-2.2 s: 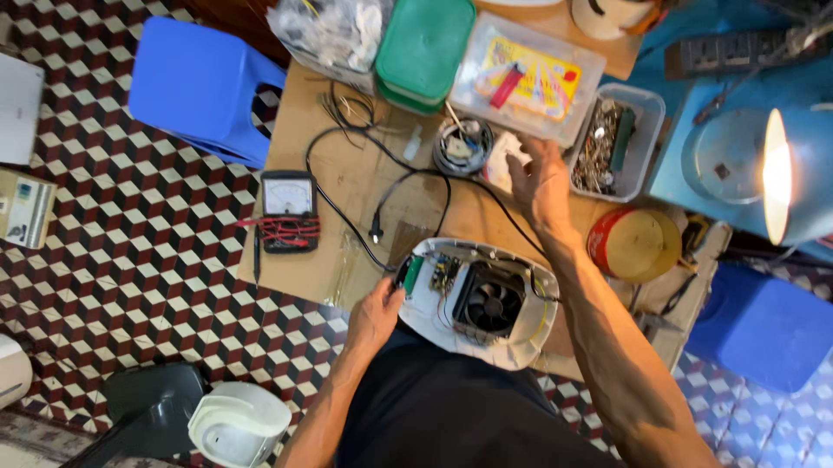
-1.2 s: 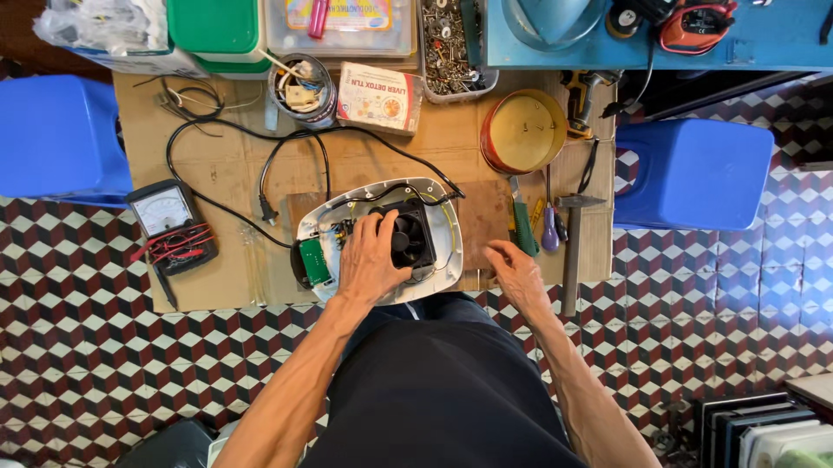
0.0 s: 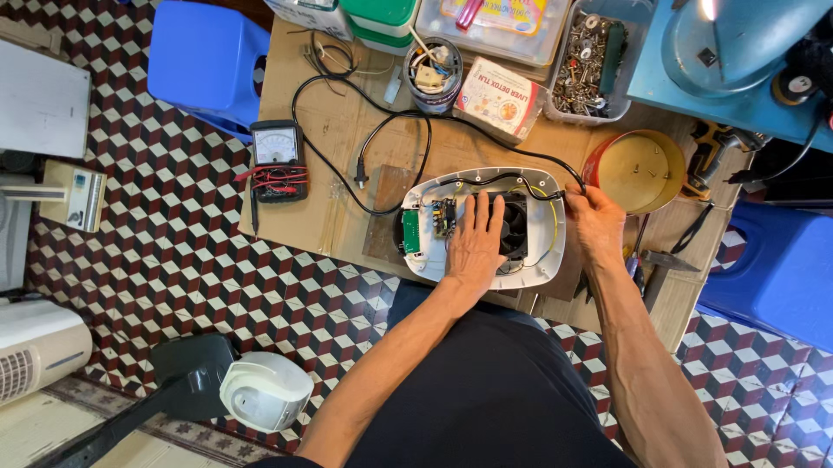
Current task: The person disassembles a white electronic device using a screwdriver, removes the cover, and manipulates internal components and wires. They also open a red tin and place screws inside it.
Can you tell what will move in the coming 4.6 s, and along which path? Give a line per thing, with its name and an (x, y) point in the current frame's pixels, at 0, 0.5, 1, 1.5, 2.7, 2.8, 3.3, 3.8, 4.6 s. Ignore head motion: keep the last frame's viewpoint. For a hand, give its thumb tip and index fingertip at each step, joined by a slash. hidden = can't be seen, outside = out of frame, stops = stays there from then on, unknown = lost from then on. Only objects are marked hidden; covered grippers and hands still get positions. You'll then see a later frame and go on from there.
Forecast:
white electronic device with black fan: (484, 227) (482, 227) (478, 229) (481, 230) (495, 247) (494, 250) (503, 243) stops
purple-handled screwdriver: (634, 257) (634, 257) (634, 257) (634, 257) (449, 316) (432, 301) (429, 272) (437, 271) (429, 262)
left hand: (502, 259)/(497, 197) (503, 258)/(497, 199) (498, 258)/(495, 200) (482, 237)/(471, 198) (438, 214)/(441, 201) (437, 217)/(436, 208) (437, 219)/(432, 216) stops
right hand: (570, 192)/(567, 185) (573, 192)/(569, 188) (578, 208)/(576, 197) (637, 299)/(640, 294) (457, 338)/(480, 323) (434, 316)/(456, 303) (434, 284)/(455, 278) (441, 280)/(461, 276) (429, 271)/(453, 270)

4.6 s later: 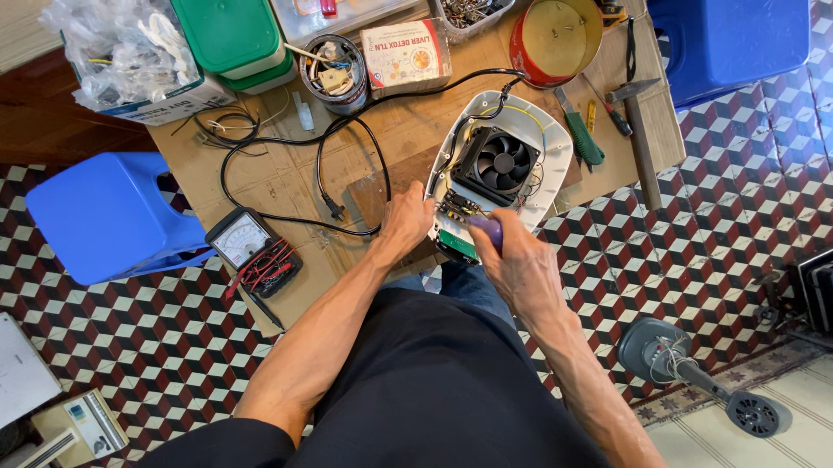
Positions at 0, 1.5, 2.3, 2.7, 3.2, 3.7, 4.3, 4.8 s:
white electronic device with black fan: (498, 174) (493, 181) (492, 182) (496, 179) (499, 163) (495, 157) (496, 154) (502, 156)
purple-handled screwdriver: (476, 222) (464, 227) (458, 228) (451, 225) (465, 200) (562, 173) (539, 117) (503, 114)
left hand: (432, 198)/(420, 199) (424, 207)/(418, 206) (425, 208)/(417, 209) (424, 200)/(417, 203) (434, 148)/(426, 152) (424, 144)/(419, 144) (447, 163)/(436, 163) (423, 171)/(402, 165)
right hand: (475, 233)/(493, 218) (460, 228)/(485, 226) (450, 235)/(472, 228) (443, 235)/(461, 229) (459, 213)/(467, 193) (566, 185)/(579, 174) (551, 127)/(556, 104) (501, 115)/(509, 96)

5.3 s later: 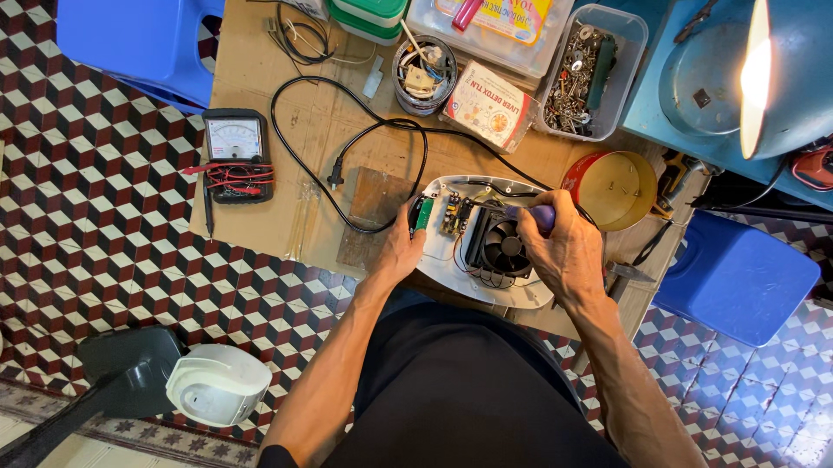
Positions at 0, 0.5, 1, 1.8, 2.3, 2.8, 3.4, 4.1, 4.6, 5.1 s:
white electronic device with black fan: (492, 241) (497, 238) (500, 237) (496, 237) (497, 237) (499, 244) (500, 238) (511, 236) (514, 237) (507, 238)
purple-handled screwdriver: (519, 213) (527, 215) (528, 213) (497, 210) (503, 204) (491, 235) (523, 261) (542, 270) (535, 262) (499, 227)
left hand: (419, 228)/(413, 195) (423, 228)/(415, 199) (427, 228)/(422, 197) (426, 227)/(421, 201) (431, 230)/(420, 207) (446, 223)/(424, 197) (470, 205)/(466, 199) (462, 200)/(465, 197) (465, 206)/(465, 199) (462, 226)/(443, 222)
right hand: (521, 212)/(540, 204) (526, 213)/(548, 209) (517, 212)/(551, 215) (488, 238)/(517, 210) (508, 219)/(523, 208) (506, 259)/(496, 237) (529, 290)/(535, 273) (542, 297)/(553, 279) (537, 281)/(553, 264) (499, 235)/(506, 220)

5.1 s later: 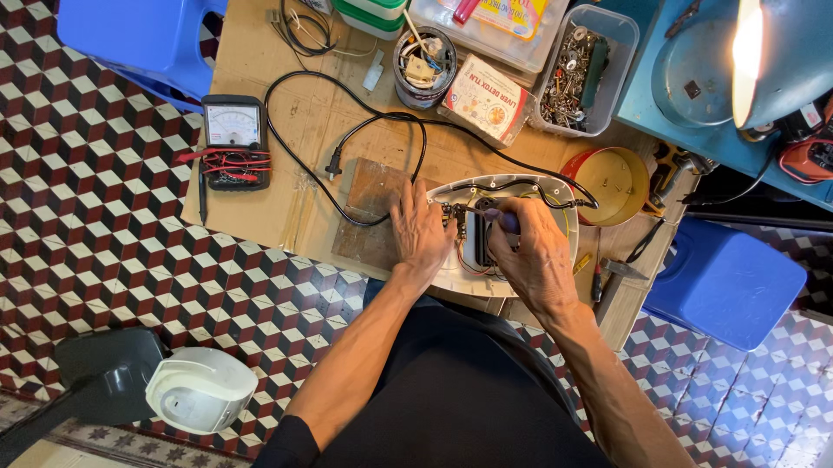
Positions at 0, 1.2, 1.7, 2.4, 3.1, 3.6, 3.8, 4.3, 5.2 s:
purple-handled screwdriver: (497, 217) (485, 211) (471, 211) (463, 212) (465, 219) (491, 222) (497, 221) (491, 220) (481, 216)
left hand: (456, 222)/(437, 217) (446, 210)/(440, 214) (450, 208)/(443, 215) (451, 207)/(444, 216) (428, 209)/(425, 196) (446, 220)/(451, 203) (446, 222)/(451, 198) (443, 223)/(450, 196) (436, 220)/(443, 199)
right hand: (496, 225)/(504, 209) (482, 220)/(490, 202) (463, 219)/(486, 201) (464, 233)/(473, 218) (458, 230)/(483, 226) (485, 227)/(501, 221) (489, 223)/(505, 217) (487, 227)/(502, 220) (491, 234)/(508, 215)

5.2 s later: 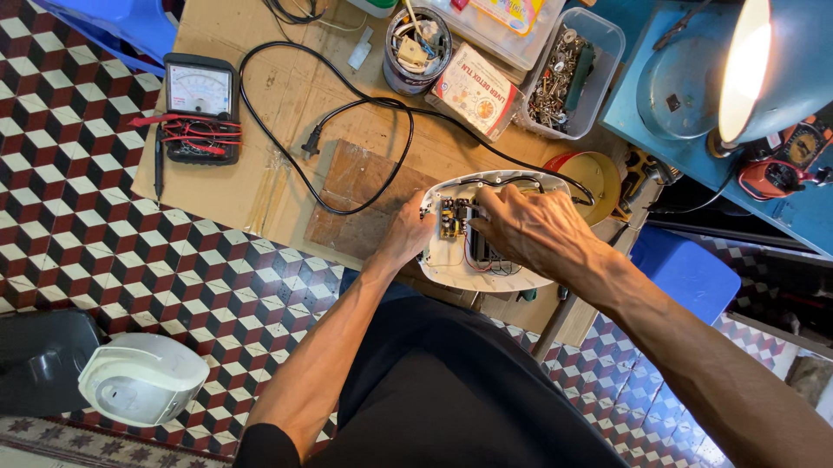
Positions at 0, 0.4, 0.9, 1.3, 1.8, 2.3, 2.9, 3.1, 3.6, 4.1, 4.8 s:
white electronic device with black fan: (497, 230) (496, 229) (493, 229) (494, 231) (500, 235) (503, 229) (515, 226) (522, 225) (500, 233) (500, 233) (493, 231)
purple-handled screwdriver: (479, 211) (486, 207) (473, 205) (475, 207) (531, 252) (542, 264) (543, 265) (556, 266) (515, 234) (508, 223) (512, 227)
left hand: (428, 213)/(435, 192) (428, 215)/(433, 193) (424, 214)/(424, 196) (425, 214)/(424, 191) (451, 215)/(446, 203) (451, 199)/(449, 201) (460, 193)/(454, 194) (461, 205)/(459, 199) (438, 296)/(436, 307) (399, 264)/(380, 226) (414, 230)/(408, 213)
right hand: (489, 229)/(506, 210) (481, 230)/(500, 200) (481, 220)/(479, 204) (485, 225)/(477, 204) (535, 274)/(538, 259) (546, 284)/(551, 272) (547, 283)/(551, 270) (560, 286)/(568, 273) (518, 243)/(529, 228) (510, 226)/(524, 215) (511, 229)/(525, 218)

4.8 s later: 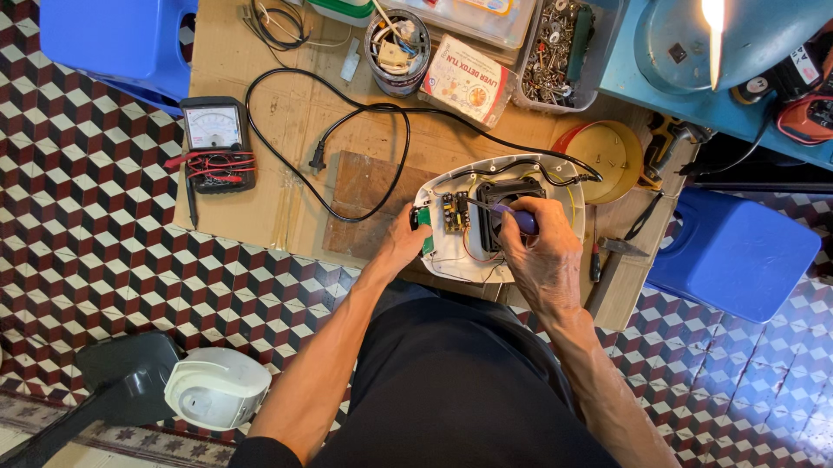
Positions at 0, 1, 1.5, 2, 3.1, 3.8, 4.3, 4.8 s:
purple-handled screwdriver: (505, 213) (495, 214) (497, 212) (501, 205) (474, 198) (455, 199) stops
right hand: (505, 215)/(518, 203) (493, 217)/(504, 207) (495, 215)/(506, 204) (499, 208)/(513, 198) (468, 208)/(473, 194) (460, 211)/(471, 198) (460, 209)/(471, 189) (449, 207)/(468, 183)

